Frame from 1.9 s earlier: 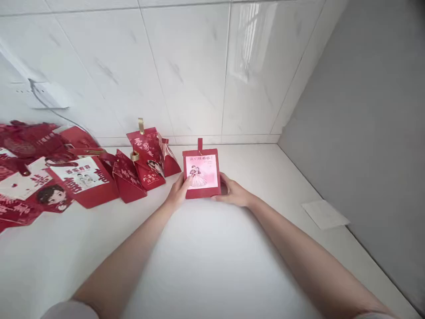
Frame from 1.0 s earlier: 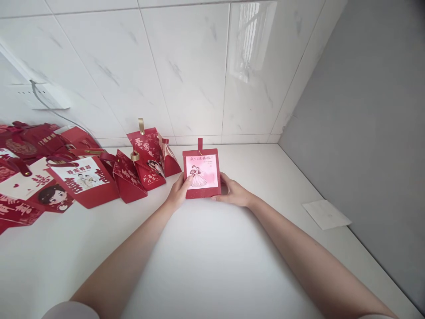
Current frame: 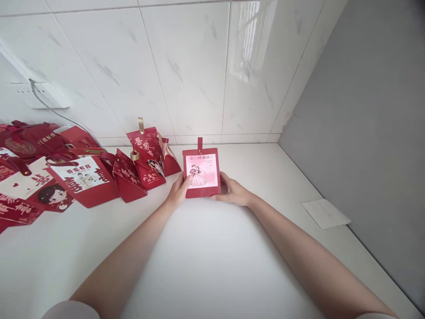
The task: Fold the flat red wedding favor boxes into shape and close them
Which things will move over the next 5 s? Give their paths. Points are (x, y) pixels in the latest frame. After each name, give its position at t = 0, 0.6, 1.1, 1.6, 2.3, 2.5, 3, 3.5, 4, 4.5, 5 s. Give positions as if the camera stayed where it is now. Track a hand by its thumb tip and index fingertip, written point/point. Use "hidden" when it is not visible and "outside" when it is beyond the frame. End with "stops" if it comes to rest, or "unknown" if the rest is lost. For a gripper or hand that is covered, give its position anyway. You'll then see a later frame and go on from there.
red wedding favor box with pink picture: (202, 173) (202, 173) (201, 173) (201, 173) (204, 170) (204, 173) (200, 169) (207, 169) (213, 181) (207, 176) (208, 177)
left hand: (191, 176)/(194, 171) (191, 176)/(194, 172) (191, 175)/(194, 173) (191, 176)/(193, 173) (206, 191)/(191, 164) (203, 188)/(193, 165) (198, 184)/(189, 165) (207, 191)/(193, 165) (206, 190)/(203, 178) (196, 179)/(199, 174) (202, 187)/(201, 176)
right hand: (213, 200)/(211, 172) (213, 200)/(211, 172) (212, 199)/(210, 172) (213, 199)/(211, 172) (213, 191)/(208, 179) (213, 194)/(207, 172) (213, 190)/(208, 186) (215, 189)/(213, 192) (223, 177)/(224, 163) (219, 182)/(215, 170) (220, 180)/(216, 171)

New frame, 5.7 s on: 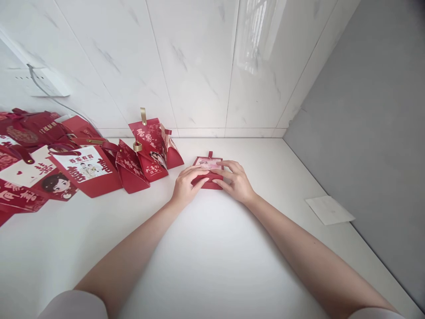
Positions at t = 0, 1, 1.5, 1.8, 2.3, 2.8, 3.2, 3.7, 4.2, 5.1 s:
red wedding favor box with pink picture: (210, 173) (209, 167) (209, 168) (209, 167) (208, 167) (209, 166) (205, 163) (207, 164) (211, 164) (213, 169)
left hand: (208, 178)/(209, 173) (194, 169)/(197, 167) (196, 172)/(196, 158) (205, 177)/(201, 159) (201, 174)/(200, 160) (199, 174)/(200, 160) (199, 173)/(201, 159) (210, 183)/(197, 158) (214, 188)/(201, 159) (204, 177)/(204, 172)
right hand: (214, 180)/(210, 171) (220, 175)/(217, 163) (217, 182)/(216, 165) (217, 181)/(215, 164) (218, 180)/(215, 162) (216, 183)/(216, 162) (215, 187)/(208, 183) (220, 179)/(224, 187) (224, 178)/(226, 183) (225, 169)/(222, 170)

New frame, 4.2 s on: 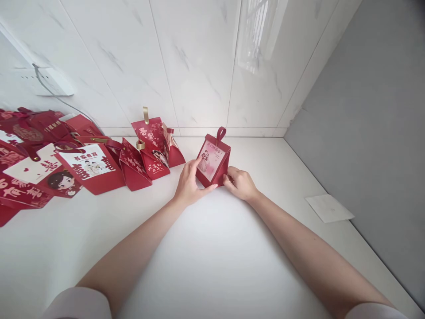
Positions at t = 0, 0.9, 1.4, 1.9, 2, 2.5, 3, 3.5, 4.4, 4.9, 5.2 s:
left hand: (215, 186)/(202, 157) (206, 175)/(205, 170) (195, 165)/(197, 171) (196, 166)/(198, 171) (196, 165)/(199, 171) (196, 166)/(198, 172) (196, 165)/(200, 172) (200, 167)/(200, 175) (204, 172)/(204, 161) (212, 184)/(190, 152) (211, 181)/(206, 161)
right hand: (226, 177)/(227, 181) (226, 168)/(223, 168) (223, 169)/(215, 174) (225, 166)/(218, 172) (225, 166)/(219, 172) (225, 166)/(221, 174) (225, 166)/(224, 176) (225, 168)/(222, 174) (232, 163)/(226, 171) (227, 165)/(221, 163) (228, 164)/(220, 164)

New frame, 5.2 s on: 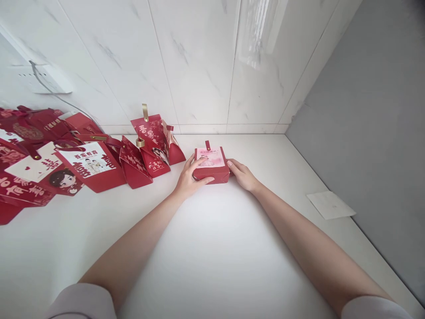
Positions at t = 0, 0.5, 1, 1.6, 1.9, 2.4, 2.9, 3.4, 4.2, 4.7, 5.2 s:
red wedding favor box with pink picture: (211, 165) (211, 164) (215, 153) (210, 162) (207, 166) (209, 171) (205, 179) (208, 184) stops
left hand: (212, 178)/(206, 158) (211, 179)/(207, 161) (211, 176)/(207, 156) (199, 166)/(204, 161) (191, 162)/(199, 159) (193, 166)/(200, 159) (204, 160)/(199, 170) (207, 160)/(199, 175) (206, 163)/(207, 167) stops
right hand: (228, 161)/(220, 161) (221, 166)/(223, 158) (220, 167)/(231, 151) (223, 169)/(226, 153) (223, 166)/(223, 157) (226, 170)/(228, 163) (214, 183)/(206, 172) (214, 180)/(205, 169) (218, 178)/(211, 164) (218, 178)/(208, 168) (219, 175)/(223, 158)

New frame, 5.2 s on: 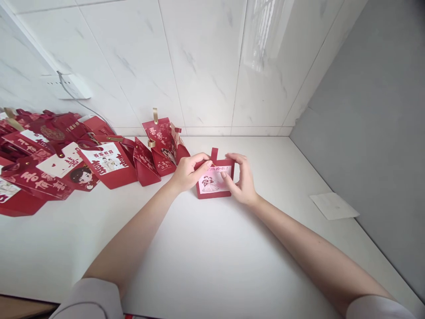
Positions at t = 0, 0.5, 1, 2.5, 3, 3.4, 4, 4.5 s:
red wedding favor box with pink picture: (214, 179) (219, 181) (219, 184) (222, 189) (222, 187) (216, 173) (217, 167) (218, 166)
left hand: (212, 162)/(211, 166) (214, 166)/(211, 172) (216, 166)/(212, 173) (225, 183)/(222, 176) (224, 180)/(220, 171) (209, 167)/(210, 161) (206, 164)/(210, 160) (217, 173)/(211, 162)
right hand: (224, 173)/(228, 157) (219, 167)/(221, 168) (221, 168)/(223, 171) (226, 161)/(223, 160) (232, 158)/(225, 150) (224, 169)/(226, 158) (226, 168)/(222, 163) (225, 168)/(222, 162)

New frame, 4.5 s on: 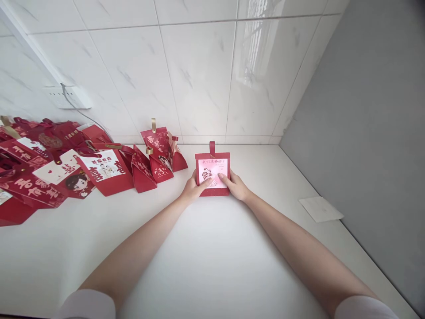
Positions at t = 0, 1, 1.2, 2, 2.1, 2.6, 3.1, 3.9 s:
left hand: (212, 180)/(207, 170) (200, 171)/(207, 169) stops

